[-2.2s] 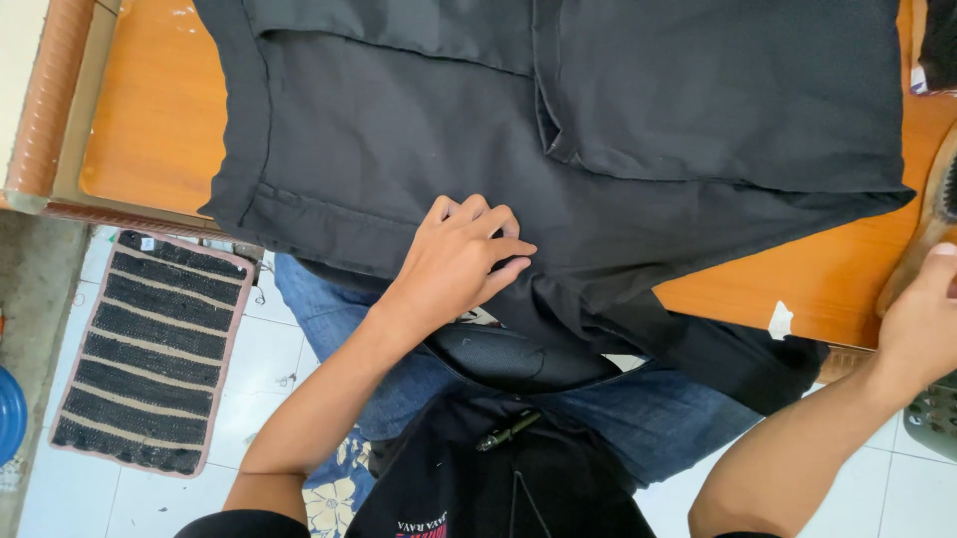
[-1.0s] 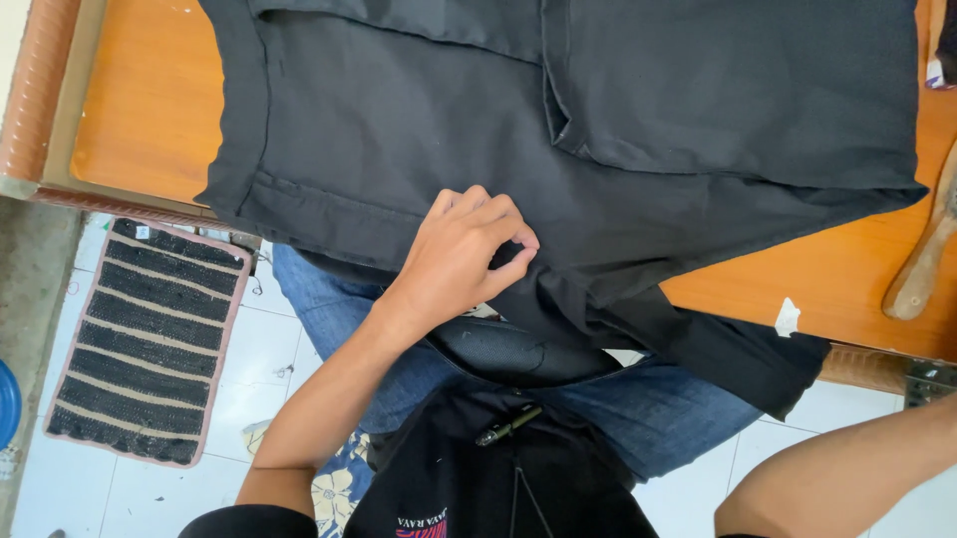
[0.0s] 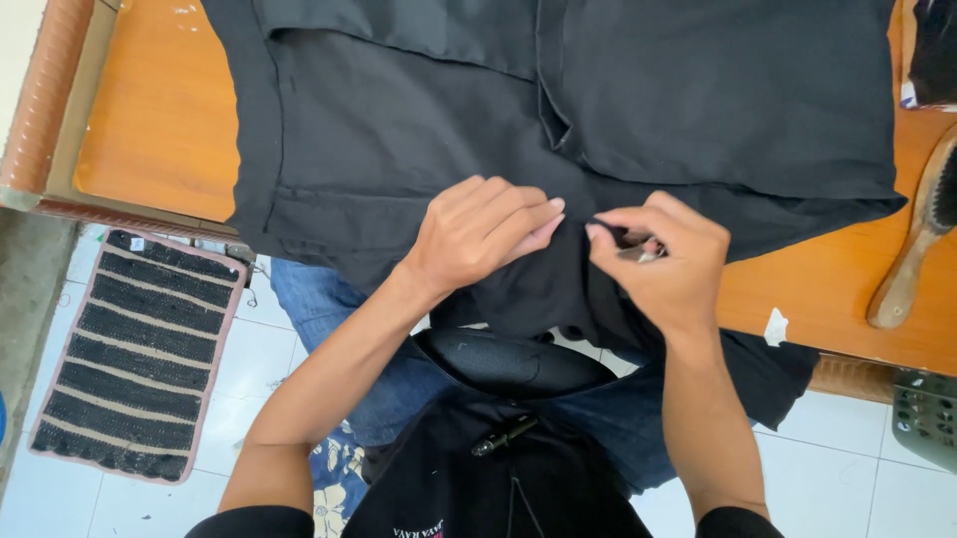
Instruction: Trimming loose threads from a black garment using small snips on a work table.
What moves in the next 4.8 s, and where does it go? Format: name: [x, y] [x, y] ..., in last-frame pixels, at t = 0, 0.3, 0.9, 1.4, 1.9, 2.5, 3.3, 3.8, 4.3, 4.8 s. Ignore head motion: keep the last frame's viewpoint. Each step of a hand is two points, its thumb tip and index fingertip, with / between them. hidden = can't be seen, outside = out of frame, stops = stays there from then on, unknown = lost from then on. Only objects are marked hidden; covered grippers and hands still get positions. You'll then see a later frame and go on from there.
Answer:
small metal thread snips: [650, 248] [670, 234] [659, 225] [616, 259] [625, 266] [610, 263] [597, 253] [597, 251] [632, 219] [573, 239]
left hand: [558, 221]/[557, 210] [575, 205]/[579, 184] [546, 254]/[547, 238] [539, 254]/[542, 240] [544, 256]/[550, 246] [544, 240]/[548, 240] [549, 237]/[547, 240] [549, 236]/[547, 239] [522, 360]/[507, 372] [485, 256]/[482, 228]
right hand: [588, 227]/[597, 218] [604, 213]/[618, 205] [626, 228]/[618, 223] [572, 259]/[577, 252] [576, 258]/[578, 249] [585, 271]/[588, 244] [570, 259]/[571, 238] [569, 257]/[570, 239] [622, 226]/[621, 209] [534, 253]/[539, 241]

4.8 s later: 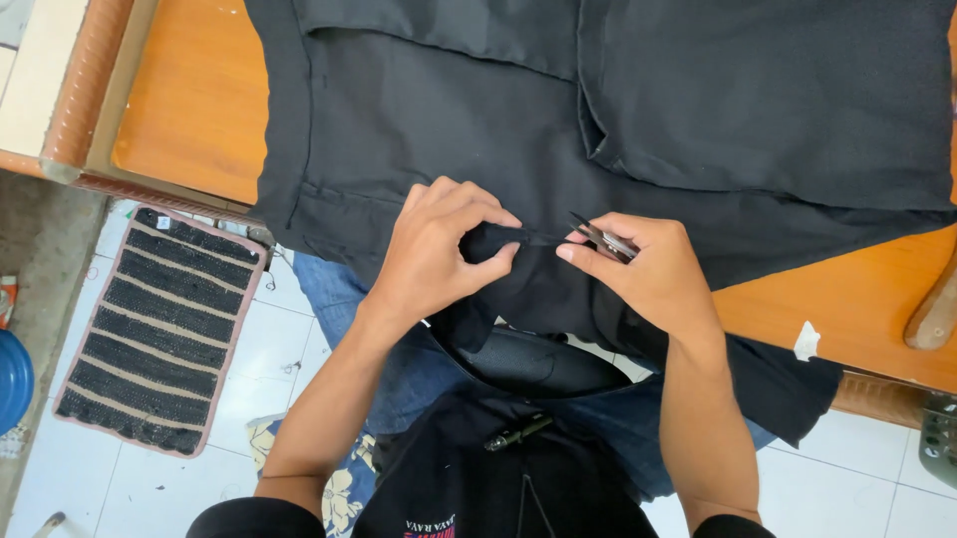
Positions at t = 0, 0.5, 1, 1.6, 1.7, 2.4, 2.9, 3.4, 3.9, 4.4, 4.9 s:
small metal thread snips: [607, 241] [600, 239] [553, 218] [558, 207] [557, 206] [562, 210] [560, 206] [667, 220] [762, 209] [762, 205] [769, 206]
left hand: [516, 253]/[516, 225] [516, 241]/[516, 228] [522, 222]/[522, 212] [544, 212]/[540, 200] [544, 213]/[539, 201] [544, 214]/[539, 201] [544, 212]/[540, 199] [520, 246]/[513, 228] [456, 271]/[481, 211] [599, 199]/[594, 192] [641, 258]/[611, 258]
right hand: [566, 252]/[572, 241] [565, 240]/[560, 231] [560, 220]/[542, 212] [568, 210]/[552, 203] [569, 210]/[552, 205] [571, 211]/[556, 207] [568, 207]/[557, 208] [680, 191]/[650, 182] [728, 203]/[741, 178] [737, 200]/[739, 181] [743, 198]/[744, 181]

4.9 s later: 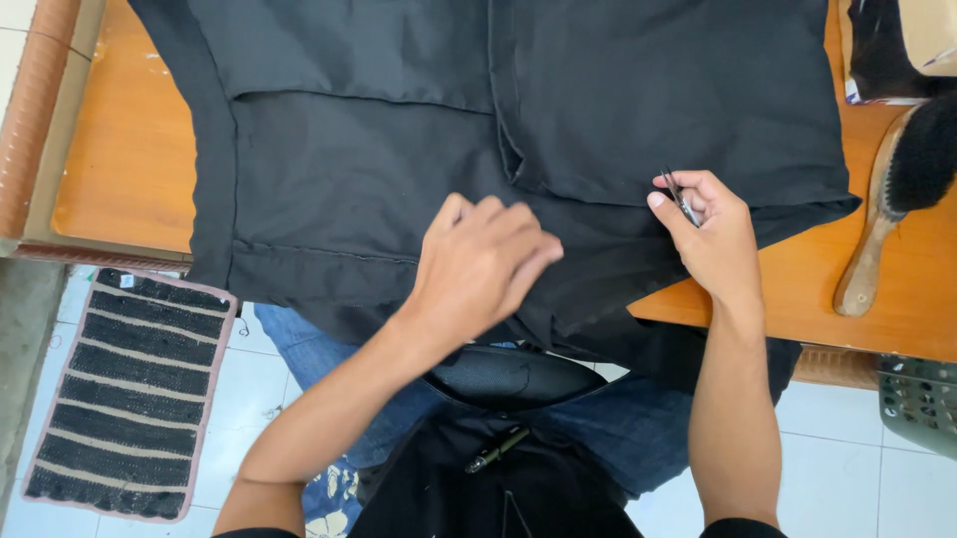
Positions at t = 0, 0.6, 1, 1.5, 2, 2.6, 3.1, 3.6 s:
small metal thread snips: [683, 202] [638, 170] [640, 163] [642, 160] [634, 164] [743, 120] [855, 144] hidden
left hand: [560, 265]/[537, 268] [540, 211]/[533, 217] [550, 199]/[539, 204] [586, 425]/[626, 420] [525, 180]/[510, 157] [559, 444]/[623, 427] [645, 473]/[652, 447] [533, 306]/[540, 302]
right hand: [659, 197]/[658, 181] [606, 187]/[612, 165] [601, 188]/[610, 165] [606, 178]/[612, 167] [606, 179]/[611, 160] [703, 129]/[703, 125] [808, 151]/[776, 154] [892, 188]/[904, 164]

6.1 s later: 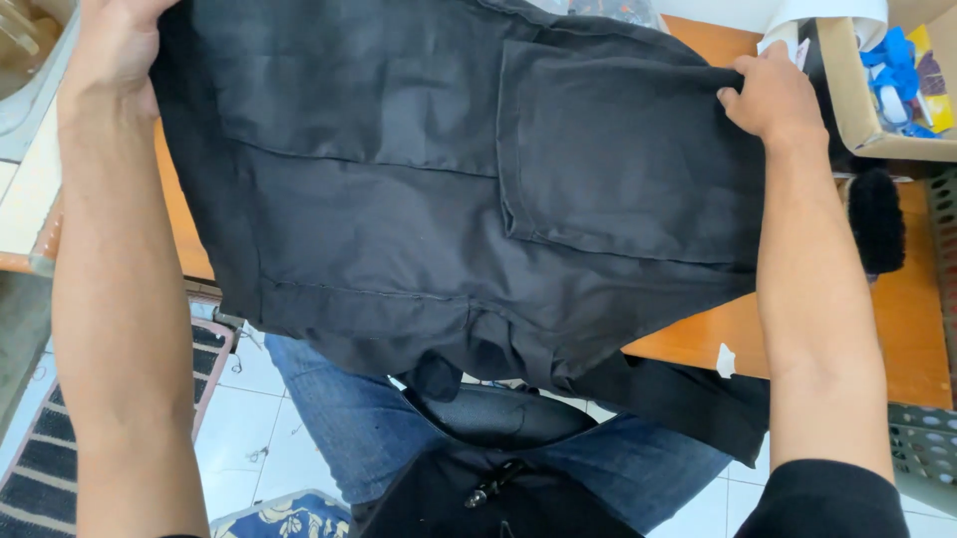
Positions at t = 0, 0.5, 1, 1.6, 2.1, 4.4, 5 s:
black trousers: [478, 202] [532, 262] [513, 304] [441, 363] [417, 431] [477, 255] [512, 265]
right hand: [723, 87]/[738, 63] [831, 47]/[843, 49] [656, 164]/[664, 128] [508, 426]/[510, 425] [820, 489]/[781, 448] [838, 286]/[848, 259] [776, 339]/[719, 289]

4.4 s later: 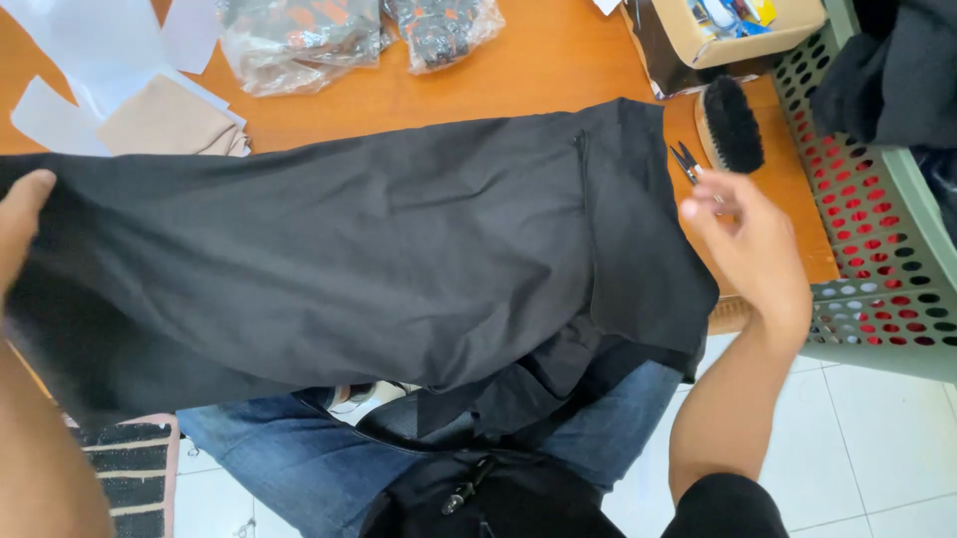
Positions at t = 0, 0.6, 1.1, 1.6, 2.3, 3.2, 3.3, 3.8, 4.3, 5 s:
black trousers: [374, 269] [380, 281] [397, 281] [395, 283] [395, 283] [395, 283] [389, 286] [392, 286] stops
small metal thread snips: [691, 167] [691, 167] [691, 167] [702, 174] [729, 155] [568, 89] stops
left hand: [44, 165]/[33, 174] [532, 288]/[530, 239] [556, 292]/[545, 294] [430, 176]/[418, 114] [509, 251]/[486, 177] [514, 252]/[477, 173] unknown
right hand: [690, 208]/[695, 178] [626, 287]/[572, 249] [631, 226]/[633, 208] [710, 184]/[707, 173] [726, 160]/[729, 158] [621, 300]/[630, 300] [609, 307]/[624, 308] [702, 283]/[700, 293] [577, 211]/[580, 171] [570, 163]/[592, 123]

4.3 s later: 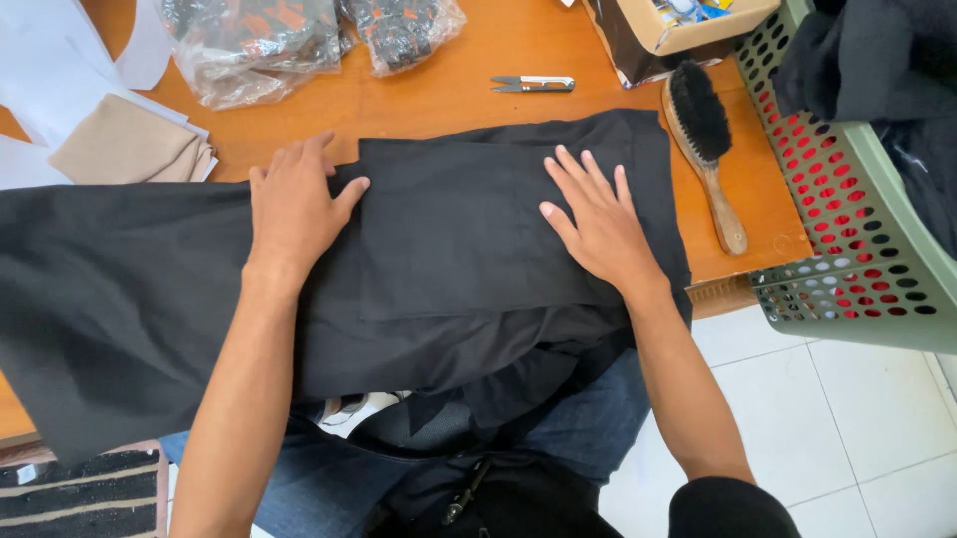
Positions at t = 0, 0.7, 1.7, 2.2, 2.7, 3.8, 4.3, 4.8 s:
black trousers: [374, 291] [373, 297] [401, 269] [353, 282] [353, 282] [401, 279] [375, 293] [339, 313]
wooden brush with black bristles: [703, 148] [703, 148] [703, 148] [736, 142] [637, 93] [418, 99] stops
left hand: [363, 187]/[332, 140] [33, 301]/[15, 314] [132, 198]/[67, 125] [483, 305]/[464, 239] [521, 299]/[504, 234] outside unknown
right hand: [547, 206]/[548, 165] [538, 158]/[557, 116] [694, 113]/[704, 108] [720, 140]/[767, 112] [609, 128]/[611, 55] [583, 187]/[600, 151] [621, 196]/[625, 146] [636, 193]/[632, 144]

